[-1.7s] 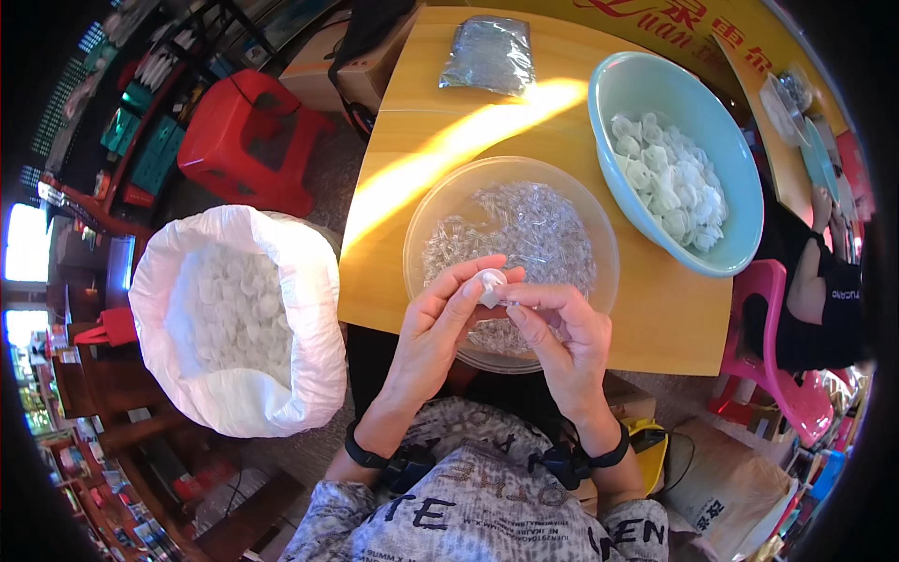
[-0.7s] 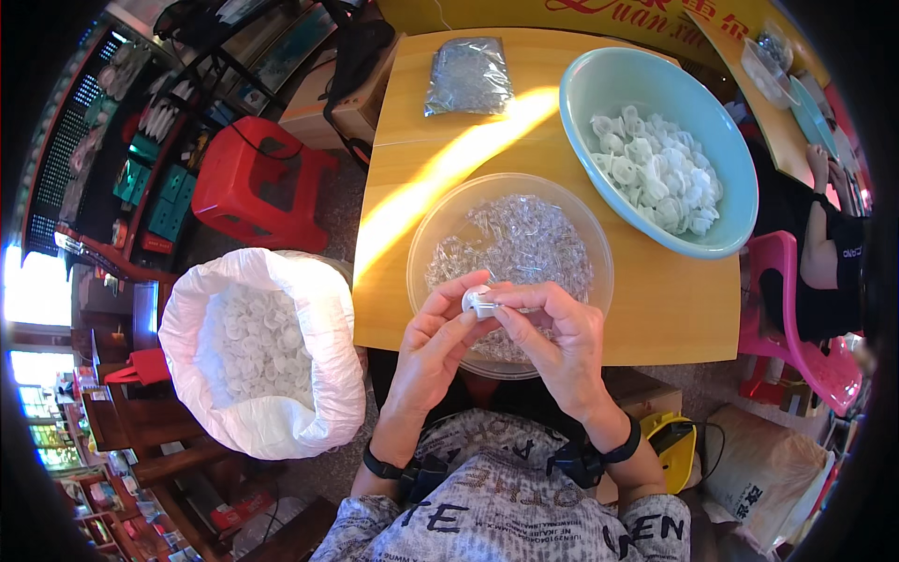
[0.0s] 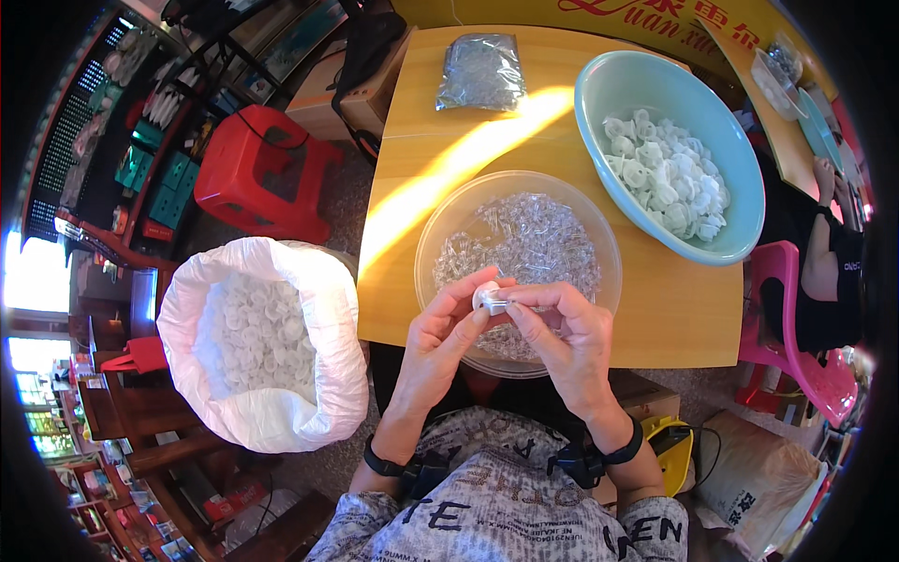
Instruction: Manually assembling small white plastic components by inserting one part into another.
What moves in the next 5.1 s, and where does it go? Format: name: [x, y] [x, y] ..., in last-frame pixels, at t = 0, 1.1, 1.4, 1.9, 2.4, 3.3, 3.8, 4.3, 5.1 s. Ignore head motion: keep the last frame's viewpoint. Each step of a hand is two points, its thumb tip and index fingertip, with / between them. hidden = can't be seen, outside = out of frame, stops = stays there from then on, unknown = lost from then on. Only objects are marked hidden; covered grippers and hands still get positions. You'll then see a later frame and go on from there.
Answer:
small white plastic socket: [489, 298] [511, 316] [517, 318] hidden hidden hidden hidden hidden hidden
small white plastic socket: hidden hidden hidden hidden hidden [333, 365] [483, 332] [475, 313] [502, 297]
small clear insert with wire leads: [504, 302] [526, 316] hidden hidden hidden hidden hidden hidden hidden
small clear insert with wire leads: hidden hidden hidden hidden hidden hidden [520, 331] [517, 304] [524, 304]
left hand: [483, 311]/[490, 270] [507, 339]/[504, 285] [514, 342]/[511, 291] [270, 346]/[251, 316] [329, 334]/[309, 303] [354, 358]/[352, 335] [511, 336]/[517, 324] [498, 304]/[502, 298] [514, 313]/[513, 266]
right hand: [515, 312]/[513, 297] [537, 319]/[532, 309] [539, 319]/[534, 311] [720, 200]/[724, 195] [569, 291]/[568, 279] [528, 306]/[521, 290] [524, 334]/[515, 278] [532, 312]/[527, 298] [536, 312]/[533, 299]

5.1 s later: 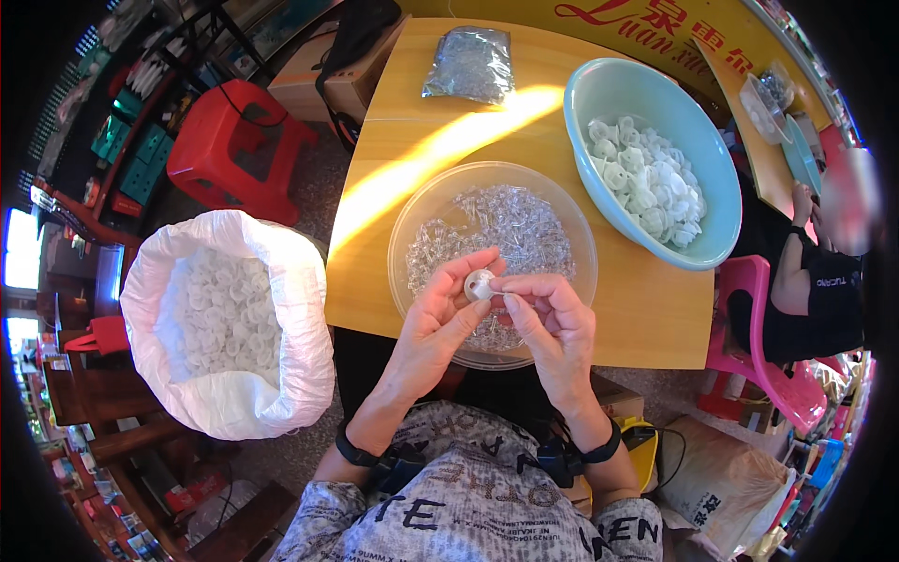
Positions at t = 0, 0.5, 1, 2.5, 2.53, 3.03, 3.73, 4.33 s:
small white plastic socket: [479, 285] [480, 296] [474, 292] [481, 297] [481, 297] [493, 308] [503, 308] hidden
left hand: [491, 302]/[491, 256] [477, 304]/[483, 269] [478, 311]/[470, 272] [482, 320]/[482, 279] [482, 320]/[482, 280] [486, 331]/[492, 287] [497, 331]/[499, 285] [238, 322]/[220, 297]
right hand: [512, 303]/[510, 290] [515, 305]/[512, 291] [503, 311]/[506, 296] [510, 308]/[508, 299] [509, 308]/[507, 298] [516, 311]/[515, 301] [524, 310]/[519, 303] [680, 209]/[684, 204]

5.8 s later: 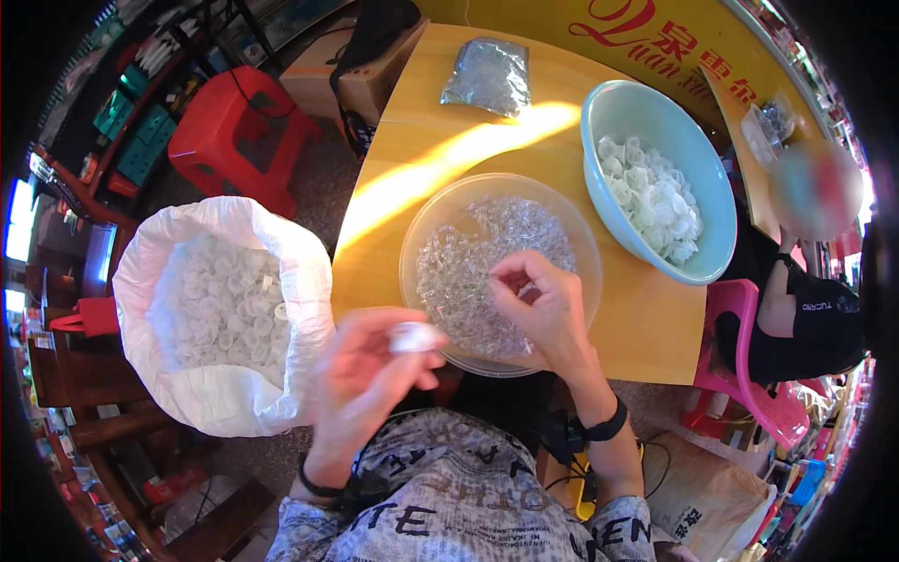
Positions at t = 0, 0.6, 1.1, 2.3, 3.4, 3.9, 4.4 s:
small white plastic socket: [412, 337] [481, 315] hidden [490, 291] hidden hidden [491, 293]
left hand: [410, 349]/[411, 313] [501, 323]/[503, 300] [489, 316]/[488, 307] [483, 294]/[493, 266] unknown
right hand: [499, 285]/[500, 275] [535, 299]/[526, 291] [520, 306]/[515, 298] stops

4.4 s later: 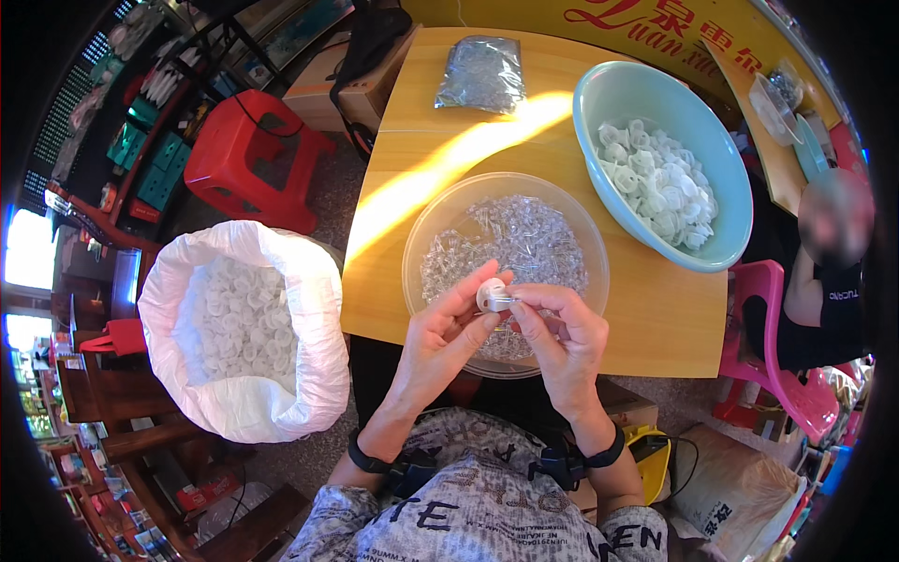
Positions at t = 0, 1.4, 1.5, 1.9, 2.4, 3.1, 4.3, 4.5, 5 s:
small white plastic socket: [492, 295] [500, 324] [501, 325] [516, 329] hidden hidden hidden hidden hidden
small white plastic socket: hidden hidden hidden hidden hidden hidden [459, 339] [459, 342] [455, 319]
small clear insert with wire leads: hidden hidden hidden hidden hidden hidden hidden [495, 333] [495, 306]
left hand: [491, 313]/[491, 264] [500, 346]/[500, 301] [501, 347]/[501, 299] [515, 355]/[518, 304] [259, 335]/[240, 305] [301, 332]/[298, 317] [483, 346]/[493, 331] [483, 345]/[489, 332] [480, 314]/[483, 307]
right hand: [517, 312]/[518, 296] [521, 328]/[517, 318] [522, 330]/[516, 318] [542, 327]/[538, 317] [695, 196]/[694, 194] [503, 292]/[486, 279] [504, 337]/[503, 309] [504, 337]/[502, 316] [510, 313]/[502, 300]

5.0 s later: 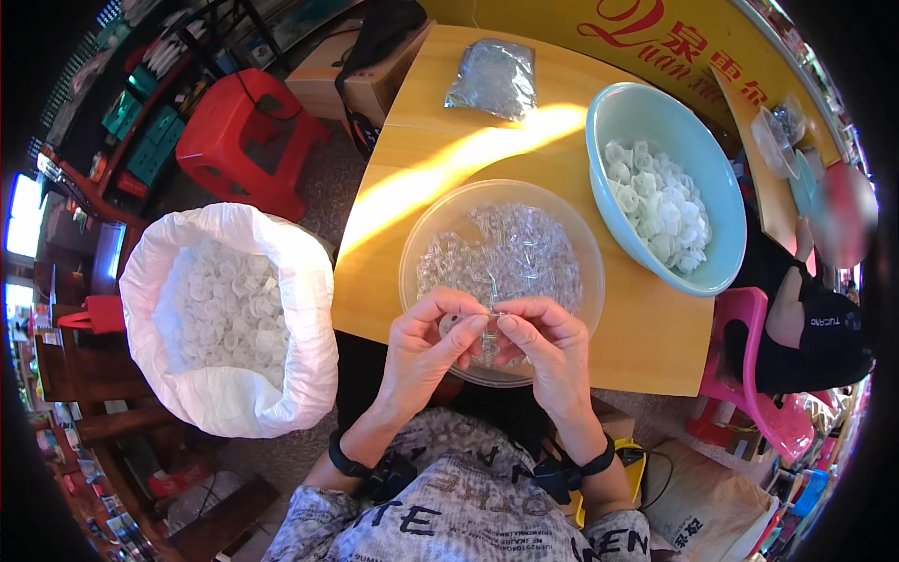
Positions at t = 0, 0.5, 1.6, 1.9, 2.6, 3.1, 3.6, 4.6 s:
small white plastic socket: [452, 325] [472, 318] [476, 307] [467, 299] [472, 303] [477, 307] [482, 312] [501, 331]
left hand: [478, 321]/[480, 315] [479, 322]/[482, 284] [469, 323]/[480, 277] [450, 299]/[470, 264] [452, 303]/[475, 270] [457, 309]/[479, 275] [473, 329]/[483, 279] [497, 353]/[503, 301]
right hand: [507, 322]/[500, 308] [518, 321]/[515, 310] [510, 343]/[510, 329] [507, 332]/[511, 318] [498, 324]/[504, 311] [502, 325]/[505, 312] [508, 324]/[510, 311] [521, 334]/[519, 327]

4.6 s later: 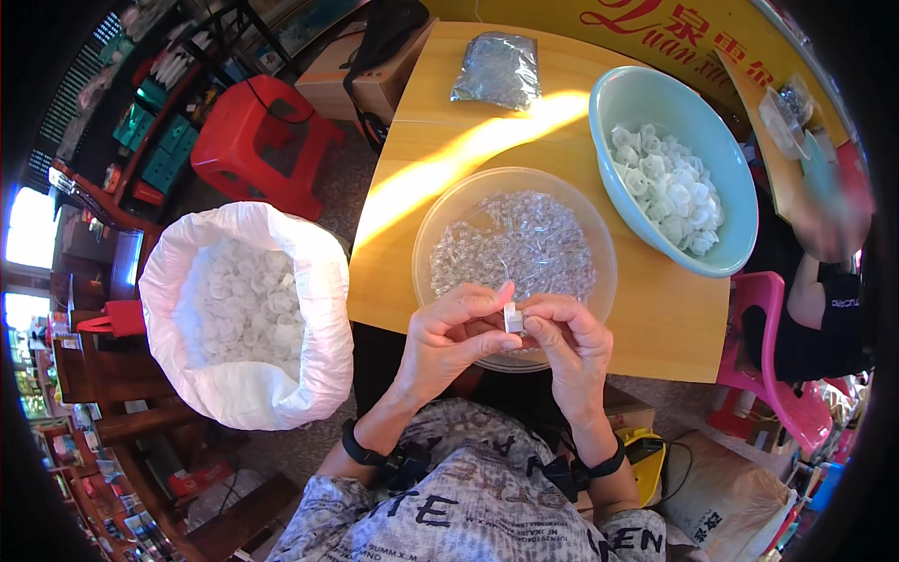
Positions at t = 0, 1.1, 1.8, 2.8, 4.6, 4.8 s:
small white plastic socket: hidden hidden hidden [504, 310] [487, 278] [491, 287]
small clear insert with wire leads: hidden hidden hidden [533, 295] [509, 296] [514, 296]
left hand: [509, 340]/[513, 289] [301, 324]/[284, 288] [320, 311]/[316, 296] [510, 320]/[518, 296] [474, 288]/[485, 259] [480, 301]/[487, 266]
right hand: [532, 321]/[531, 314] [683, 200]/[690, 192] [502, 302]/[499, 293] [554, 295]/[546, 284] [524, 304]/[519, 290] [530, 304]/[526, 290]

